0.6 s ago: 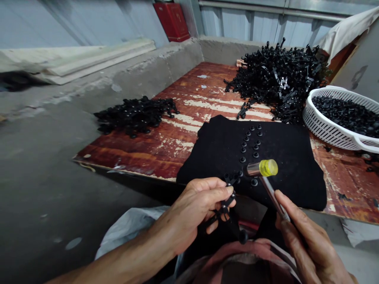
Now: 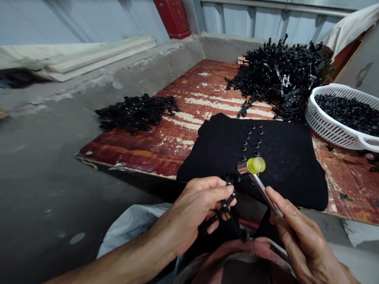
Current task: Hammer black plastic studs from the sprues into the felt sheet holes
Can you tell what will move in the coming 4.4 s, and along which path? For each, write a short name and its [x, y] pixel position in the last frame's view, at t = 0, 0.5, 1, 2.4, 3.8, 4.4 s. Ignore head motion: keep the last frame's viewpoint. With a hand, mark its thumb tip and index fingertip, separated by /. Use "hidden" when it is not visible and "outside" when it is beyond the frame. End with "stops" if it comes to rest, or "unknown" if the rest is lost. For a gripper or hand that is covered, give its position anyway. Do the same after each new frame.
yellow-tipped metal mallet: [262, 188] [264, 182] [277, 183] [273, 189] [266, 187] [255, 183]
black branched plastic piece: [227, 202] [225, 200] [221, 198] [219, 196] [213, 192] [214, 192]
left hand: [240, 188]/[230, 197] [240, 187]/[228, 195] [235, 186]/[223, 196] [233, 187]/[220, 194] [231, 186]/[222, 189] [230, 187]/[221, 189]
right hand: [281, 224]/[271, 189] [289, 223]/[275, 184] [294, 222]/[288, 189] [291, 228]/[283, 195] [288, 228]/[276, 192] [290, 230]/[273, 190]

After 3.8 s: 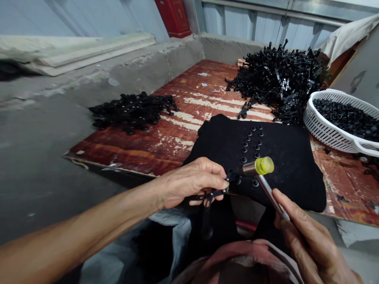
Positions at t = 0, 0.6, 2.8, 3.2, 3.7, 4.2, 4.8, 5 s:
yellow-tipped metal mallet: [267, 189] [257, 185] [246, 154] [232, 160] [229, 155] [230, 160] [244, 146] [247, 144]
black branched plastic piece: [214, 194] [216, 193] [233, 193] [218, 205] [219, 197] [232, 189] [230, 186] [223, 185]
left hand: [233, 188]/[223, 190] [232, 188]/[222, 191] [221, 193]/[226, 211] [202, 206]/[217, 214] [209, 194]/[213, 207] [225, 178]/[230, 187] [214, 155]/[213, 157] [225, 169]/[229, 174]
right hand: [289, 229]/[278, 194] [291, 231]/[276, 192] [258, 174]/[262, 183] [253, 167]/[247, 169] [248, 167]/[243, 170] [238, 181]/[237, 187] [242, 175]/[241, 174] [240, 170]/[240, 170]

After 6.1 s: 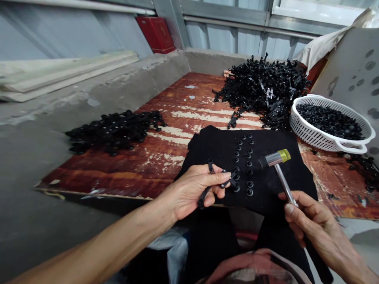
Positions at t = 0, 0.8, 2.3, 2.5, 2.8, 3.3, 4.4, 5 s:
yellow-tipped metal mallet: [284, 183] [271, 183] [295, 161] [296, 164] [295, 158] hidden [277, 195] [262, 189]
black branched plastic piece: [220, 181] [221, 181] [185, 160] hidden hidden hidden hidden hidden
black branched plastic piece: [234, 119] [234, 119] [234, 119] [234, 119] [234, 119] [234, 121] [248, 220] [240, 214]
left hand: [233, 176]/[224, 180] [229, 177]/[222, 178] [197, 154]/[186, 156] [152, 123]/[118, 131] [224, 116]/[219, 118] [237, 126]/[236, 122] [268, 230]/[262, 223] [252, 228]/[247, 220]
right hand: [285, 202]/[278, 201] [288, 209]/[276, 183] [293, 178]/[285, 166] [298, 171]/[288, 169] [302, 168]/[289, 167] unknown

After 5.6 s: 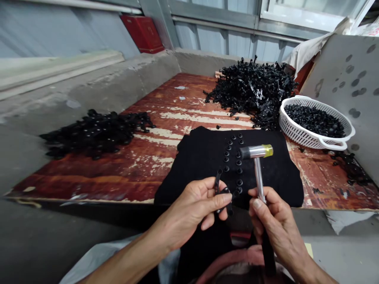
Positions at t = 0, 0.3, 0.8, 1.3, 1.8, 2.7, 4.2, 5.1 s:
yellow-tipped metal mallet: [259, 178] [274, 187] [276, 192] [275, 192] [267, 196] [262, 197] [281, 199] [276, 201]
left hand: [241, 196]/[228, 197] [241, 188]/[225, 190] [241, 186]/[227, 189] [240, 187]/[226, 190] [241, 187]/[227, 190] [237, 189]/[231, 189] [232, 186]/[229, 186] [234, 188]/[229, 188]
right hand: [253, 200]/[248, 197] [267, 209]/[262, 205] [270, 213]/[264, 209] [269, 214]/[262, 209] [277, 229]/[273, 196] [282, 234]/[270, 202] [290, 231]/[291, 203] [286, 233]/[283, 203]

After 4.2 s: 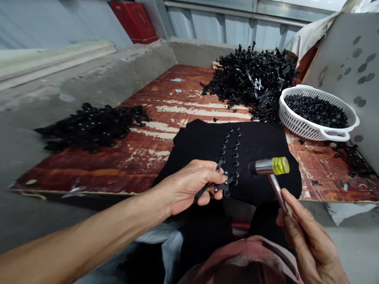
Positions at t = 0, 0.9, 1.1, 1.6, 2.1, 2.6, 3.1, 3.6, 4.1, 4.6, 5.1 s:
yellow-tipped metal mallet: [277, 191] [272, 193] [272, 193] [265, 192] [275, 188] [252, 185] [255, 184] [251, 174] [243, 172] [272, 175] [271, 175]
black branched plastic piece: [220, 183] [220, 182] [221, 182] [221, 184] [221, 182] [221, 182] [222, 180] [224, 201] [224, 206] [220, 190] [219, 190]
left hand: [228, 179]/[224, 178] [229, 180]/[224, 180] [230, 180]/[224, 180] [227, 181]/[224, 180] [228, 180]/[225, 179] [226, 181]/[224, 181] [228, 179]/[224, 180] [226, 200]/[222, 202] [237, 193]/[224, 204] [237, 174]/[224, 185] [236, 173]/[223, 184]
right hand: [286, 223]/[286, 195] [282, 225]/[279, 195] [282, 225]/[280, 196] [282, 225]/[274, 195] [290, 224]/[277, 190] [285, 224]/[265, 192] [281, 219]/[265, 189] [238, 197]/[240, 198] [239, 194]/[238, 192] [270, 193]/[264, 186] [270, 193]/[264, 187]

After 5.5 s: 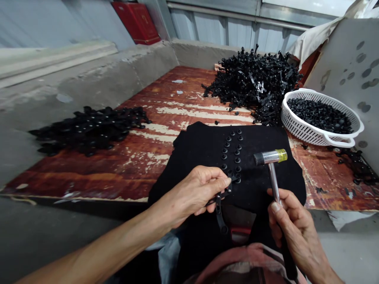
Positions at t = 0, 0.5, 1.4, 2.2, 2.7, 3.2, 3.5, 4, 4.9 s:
yellow-tipped metal mallet: [274, 182] [271, 186] [260, 183] [234, 167] [224, 167] [270, 169] [269, 170] [264, 171] [237, 164]
black branched plastic piece: [221, 198] [219, 196] [221, 198] [198, 199] [209, 215] [212, 178] stops
left hand: [238, 182]/[224, 192] [233, 181]/[223, 192] [231, 183]/[225, 194] [200, 186]/[193, 193] [198, 205]/[212, 207] [213, 168]/[215, 175] stops
right hand: [273, 202]/[266, 194] [281, 219]/[274, 185] [285, 218]/[272, 188] [218, 197]/[224, 195] [210, 194]/[216, 192] [265, 189]/[261, 183] [264, 190]/[260, 184] [265, 191]/[257, 181] [265, 195]/[246, 165]

